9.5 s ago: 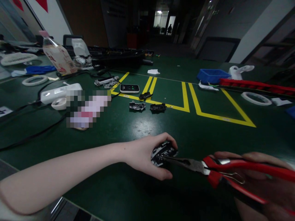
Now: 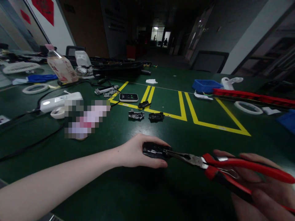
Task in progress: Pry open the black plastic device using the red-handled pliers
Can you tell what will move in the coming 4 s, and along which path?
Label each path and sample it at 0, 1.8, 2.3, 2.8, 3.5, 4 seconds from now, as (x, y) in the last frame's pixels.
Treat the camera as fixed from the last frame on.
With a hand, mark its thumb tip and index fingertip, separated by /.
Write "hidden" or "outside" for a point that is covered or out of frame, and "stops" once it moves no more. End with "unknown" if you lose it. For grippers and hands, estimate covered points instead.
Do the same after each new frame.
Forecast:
black plastic device: (156, 151) (153, 145) (155, 146) (152, 144) (156, 152) (155, 153)
red-handled pliers: (206, 164) hidden hidden (201, 163) (188, 152) (187, 155)
left hand: (167, 169)/(173, 150) (160, 157)/(163, 141) (159, 159)/(162, 142) (157, 152)/(162, 140) (167, 167)/(170, 151) (166, 168)/(168, 151)

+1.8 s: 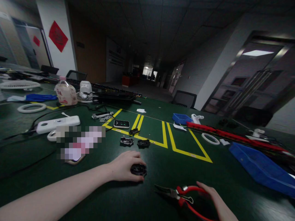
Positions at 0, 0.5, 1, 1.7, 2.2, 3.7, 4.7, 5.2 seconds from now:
black plastic device: (139, 169) (141, 171) (139, 168) (141, 175) (141, 176) (141, 173) (142, 172) (142, 170)
red-handled pliers: hidden hidden (176, 186) (167, 176) (166, 179) (165, 180) (165, 177) (166, 177)
left hand: (144, 181)/(147, 166) (144, 182)/(147, 167) (142, 176)/(147, 164) (149, 188)/(153, 174) (148, 189)/(151, 175) (150, 184)/(148, 174) (151, 183)/(149, 172) (152, 182)/(146, 160)

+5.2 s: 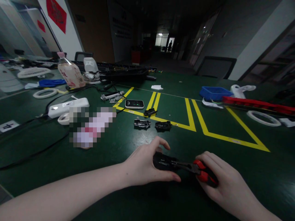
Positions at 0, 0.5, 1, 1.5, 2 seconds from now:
black plastic device: (165, 162) (165, 156) (164, 163) (165, 167) (165, 167)
red-handled pliers: (198, 170) (200, 170) (195, 175) stops
left hand: (183, 182)/(170, 149) (179, 176)/(171, 141) (180, 188)/(170, 148) (178, 194)/(174, 148) (178, 192)/(174, 148)
right hand: (200, 174)/(195, 165) (202, 172)/(196, 163) (201, 178)/(191, 165) (205, 181)/(192, 166) (203, 180)/(191, 166)

